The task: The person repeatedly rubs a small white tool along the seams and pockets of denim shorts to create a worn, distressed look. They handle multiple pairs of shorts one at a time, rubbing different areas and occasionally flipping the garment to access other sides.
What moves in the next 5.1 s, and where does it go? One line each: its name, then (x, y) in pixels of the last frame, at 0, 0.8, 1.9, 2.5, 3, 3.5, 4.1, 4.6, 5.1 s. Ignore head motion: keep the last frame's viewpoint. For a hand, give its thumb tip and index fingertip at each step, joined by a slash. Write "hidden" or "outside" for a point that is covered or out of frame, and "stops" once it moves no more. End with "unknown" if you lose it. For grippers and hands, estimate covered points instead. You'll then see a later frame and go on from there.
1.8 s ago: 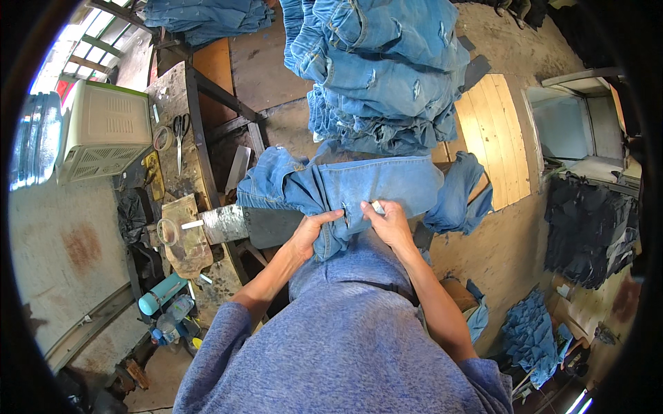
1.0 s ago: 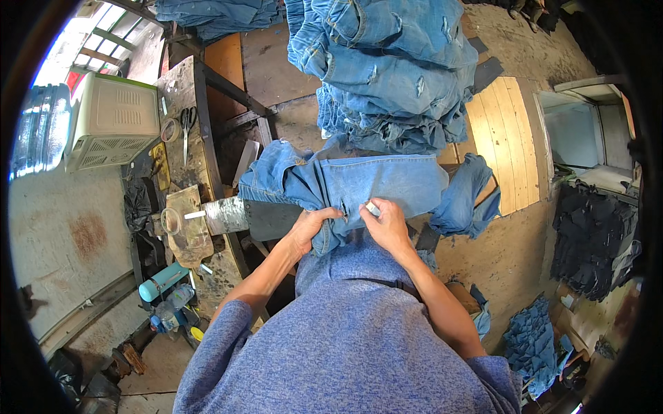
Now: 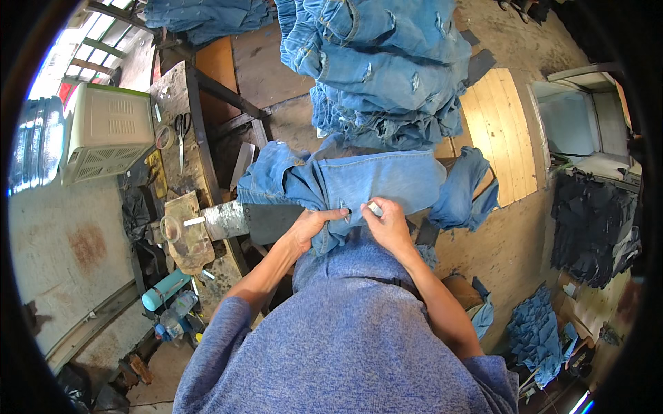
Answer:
small white tool: (375, 209) (378, 213) (337, 233) (371, 207) (371, 206) (370, 204) (409, 177) (418, 189) (393, 192)
ripped blue denim pants: (347, 186) (343, 187) (338, 188) (340, 185) (340, 184) (340, 186) (366, 187) (374, 181) (375, 180)
left hand: (346, 212)/(347, 206) (335, 227)/(339, 209) (328, 231)/(334, 219) (347, 207)/(349, 201) (346, 205)/(346, 200) (346, 205)/(343, 199) (331, 196)/(316, 176) (354, 196)/(353, 193) (374, 197)/(371, 193)
right hand: (361, 207)/(366, 215) (367, 207)/(374, 211) (344, 236)/(346, 229) (354, 207)/(354, 211) (354, 206)/(354, 210) (351, 206)/(354, 207) (399, 176)/(392, 180) (403, 186)/(402, 193) (378, 188)/(386, 199)

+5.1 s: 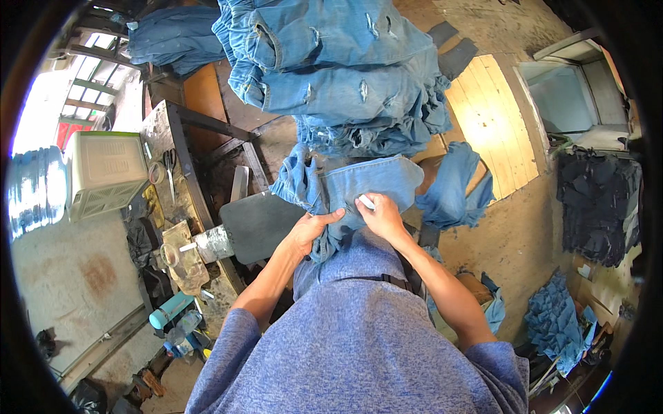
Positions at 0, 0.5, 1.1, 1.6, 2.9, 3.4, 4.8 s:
small white tool: (367, 202) (364, 197) (366, 199) (364, 202) (364, 200) (367, 210) (423, 191)
ripped blue denim pants: (345, 193) (343, 188) (347, 188) (350, 186) (351, 187) (356, 189) (321, 203)
left hand: (343, 210)/(343, 206) (337, 215)/(335, 205) (340, 211)/(338, 199) (342, 211)/(341, 203) (344, 215)/(343, 201) (335, 231)/(342, 210) (256, 205)/(261, 200)
right hand: (349, 200)/(362, 209) (351, 198)/(359, 203) (349, 203)/(354, 211) (349, 206)/(351, 211) (351, 208)/(353, 209) (362, 213)/(370, 211) (413, 181)/(414, 188)

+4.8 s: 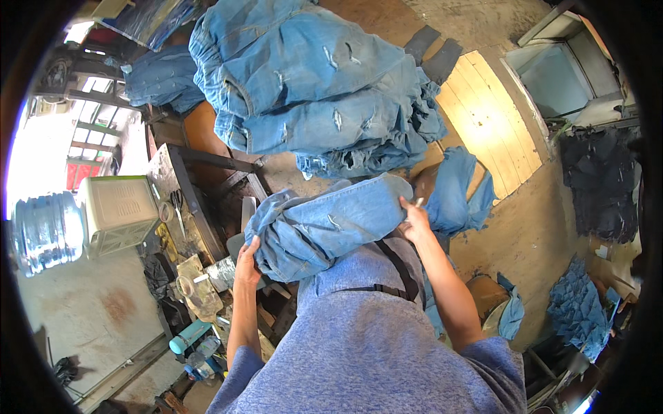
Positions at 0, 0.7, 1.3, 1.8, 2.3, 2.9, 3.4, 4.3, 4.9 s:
small white tool: (418, 203) (623, 230) (497, 171) (462, 208) (518, 221) (603, 177) (473, 181) (323, 268) (422, 214)
ripped blue denim pants: (326, 226) (511, 146) (321, 79) stops
blue denim pants with elastic waist: (456, 193) (456, 193) (456, 193) (454, 191) (484, 201) (537, 149) (454, 150) (345, 217) (326, 228)
left hand: (258, 236)/(263, 230) (457, 60)/(459, 67) (243, 58)/(238, 33) (171, 74)/(174, 56) unknown
right hand: (407, 195)/(410, 201) (622, 200)/(618, 191) (485, 165)/(483, 171) (458, 213)/(464, 212) (514, 215)/(515, 220) (593, 161)/(591, 168) (449, 181)/(474, 162) (316, 278)/(324, 260) (436, 192)/(411, 201)

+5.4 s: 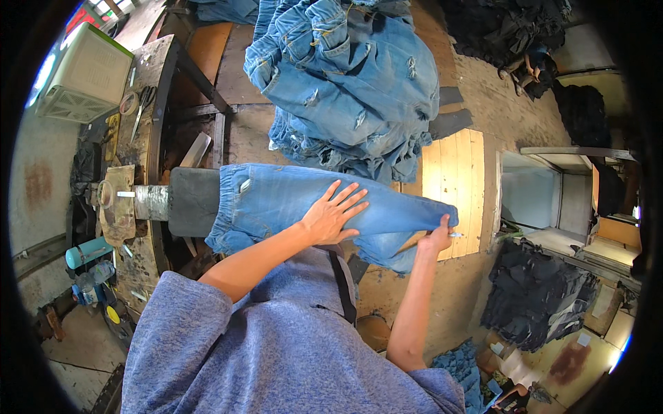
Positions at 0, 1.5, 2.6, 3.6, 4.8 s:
small white tool: (455, 235) (434, 225) hidden (319, 210) (319, 217)
blue denim pants with elastic waist: (326, 210) (275, 209) (284, 207) (282, 206) (280, 211)
left hand: (356, 234)/(367, 204) (263, 216)/(257, 173) (321, 185)/(306, 185) (323, 183)/(300, 178) (323, 187)/(314, 187)
right hand: (446, 216)/(444, 220) (426, 224)/(421, 226) (315, 208)/(318, 203) (317, 200)/(318, 196) (314, 207)/(316, 203)

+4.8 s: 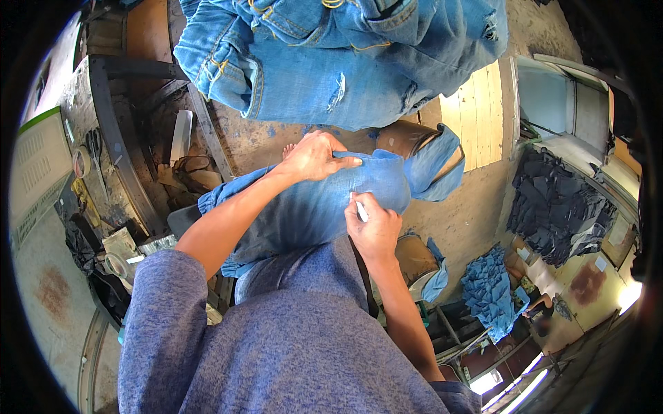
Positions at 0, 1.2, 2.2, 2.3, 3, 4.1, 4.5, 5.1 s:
small white tool: (362, 211) (303, 228) (299, 232) (300, 230) (303, 221) (290, 218) (296, 208) (311, 199)
left hand: (356, 165)/(342, 162) (291, 178)/(276, 171) (299, 171)/(289, 168) (300, 171)/(289, 167) (300, 172)/(291, 169) (300, 171)/(294, 166) (302, 171)/(291, 169) (273, 215)/(282, 200)
right hand: (353, 198)/(355, 194) (297, 216)/(296, 208) (295, 215)/(294, 208) (295, 216)/(294, 209) (296, 211)/(297, 205) (286, 212)/(286, 208) (291, 201)/(291, 193) (303, 197)/(312, 193)

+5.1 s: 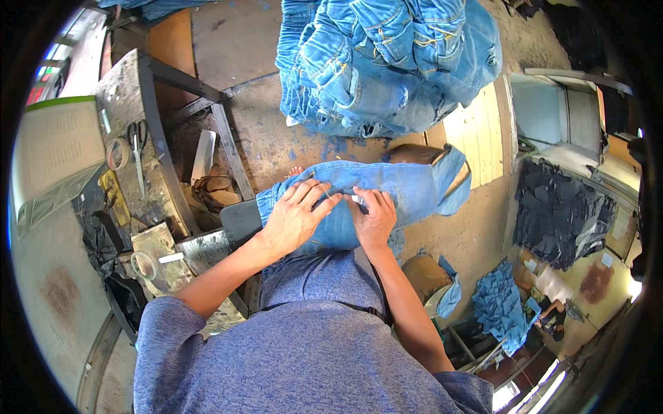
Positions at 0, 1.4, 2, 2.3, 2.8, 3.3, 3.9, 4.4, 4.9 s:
small white tool: (356, 199) hidden hidden hidden hidden hidden (386, 223) (392, 225) (393, 225)
blue denim pants with elastic waist: (347, 202) (363, 216) (364, 216) (365, 215) (367, 222) (366, 219) (363, 214) stops
left hand: (326, 211)/(335, 197) (336, 227)/(340, 223) (344, 218)/(342, 211) (347, 225)/(352, 228) (353, 240)/(355, 236) (356, 241)/(356, 240) (356, 243)/(357, 239) (363, 241)/(362, 237) (364, 240)/(359, 231)
right hand: (349, 198)/(358, 193) (437, 409)/(438, 380) (418, 411)/(431, 383) (413, 412)/(431, 383) outside/(438, 385) (422, 413)/(453, 382) (372, 217)/(378, 231) (379, 217)/(379, 230) (380, 218)/(380, 230)

